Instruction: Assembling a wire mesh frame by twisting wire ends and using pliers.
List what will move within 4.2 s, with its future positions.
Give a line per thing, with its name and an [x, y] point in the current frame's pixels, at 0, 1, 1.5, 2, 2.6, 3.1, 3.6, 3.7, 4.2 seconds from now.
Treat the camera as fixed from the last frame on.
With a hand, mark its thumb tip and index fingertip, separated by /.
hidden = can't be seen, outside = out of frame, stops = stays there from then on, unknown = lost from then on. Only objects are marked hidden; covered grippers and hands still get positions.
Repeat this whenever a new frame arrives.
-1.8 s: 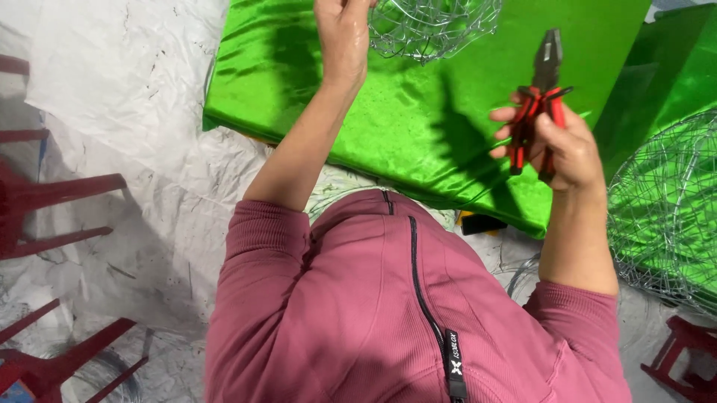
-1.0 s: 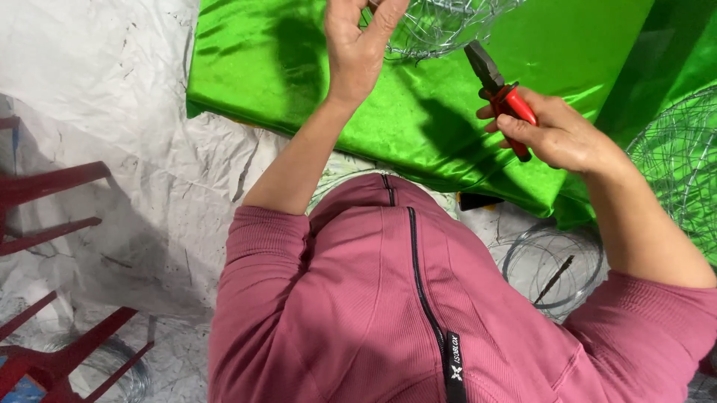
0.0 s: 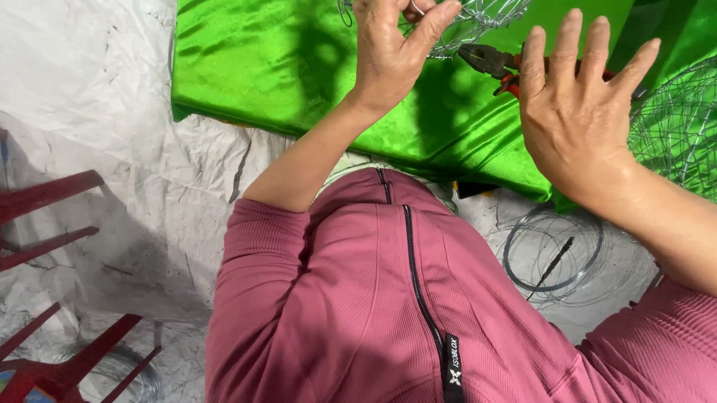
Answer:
red-handled pliers: [513, 69] [519, 82] [520, 85] [513, 110] [506, 111] [507, 110] [510, 110] [510, 112] [507, 106]
round wire mesh frame: [454, 11] [471, 15] [476, 17] [480, 17] [485, 26] stops
left hand: [453, 6]/[430, 13] [480, 29]/[455, 24] [484, 34]/[460, 27] [484, 41]/[464, 15] [481, 59]/[461, 42] [480, 67]/[461, 49] stops
right hand: [535, 72]/[537, 28] [543, 105]/[543, 45] [529, 111]/[545, 84] [520, 128]/[500, 134] [514, 124]/[501, 136] [516, 121]/[502, 132] [520, 121]/[503, 137] [519, 124]/[501, 139] [515, 118]/[495, 131]

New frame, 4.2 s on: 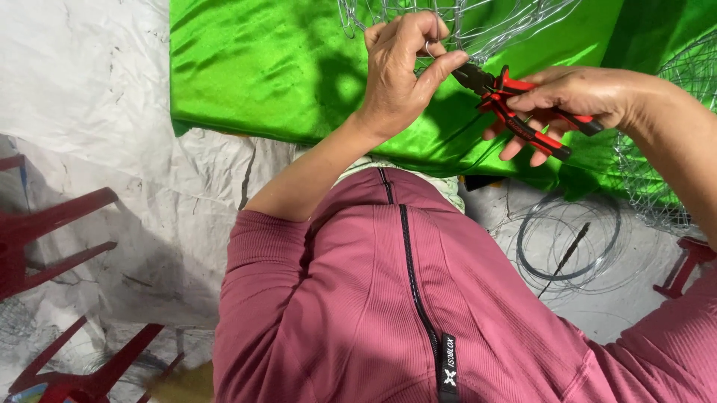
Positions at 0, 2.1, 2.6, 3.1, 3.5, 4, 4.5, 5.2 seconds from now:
red-handled pliers: [500, 92] [424, 54] [399, 63] [393, 51] [391, 59] [396, 71] [393, 61] [399, 76]
round wire mesh frame: [464, 13] hidden outside [359, 2] outside outside outside outside
right hand: [509, 103]/[490, 118] [424, 88]/[407, 58] [399, 95]/[384, 69] [404, 84]/[390, 72] [405, 93]/[387, 75] [404, 100]/[389, 85] [417, 93]/[402, 80] [410, 107]/[390, 82]

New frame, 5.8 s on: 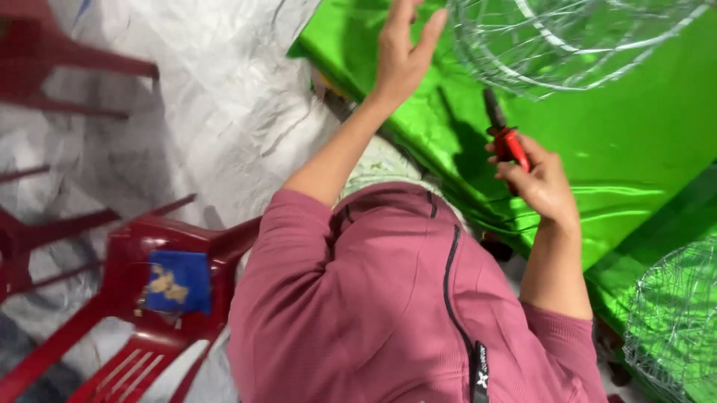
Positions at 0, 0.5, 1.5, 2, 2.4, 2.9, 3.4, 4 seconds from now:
red-handled pliers: [503, 135] [506, 130] [584, 159] [591, 157] [603, 167] [591, 167] stops
round wire mesh frame: [571, 22] [567, 19] [620, 46] [619, 60] [620, 47] [629, 37] [633, 21] [636, 39]
left hand: [439, 16]/outside [443, 4]/outside outside/[588, 14] [582, 27]/outside [590, 36]/[615, 10] [605, 79]/[630, 42] [603, 113]/[623, 66] [575, 151]/[605, 112]
right hand: [501, 167]/[495, 137] [502, 161]/[499, 131] [563, 192]/[572, 156] [569, 188]/[579, 153] [582, 190]/[619, 165] [659, 148]/[685, 131] [688, 63]/outside outside

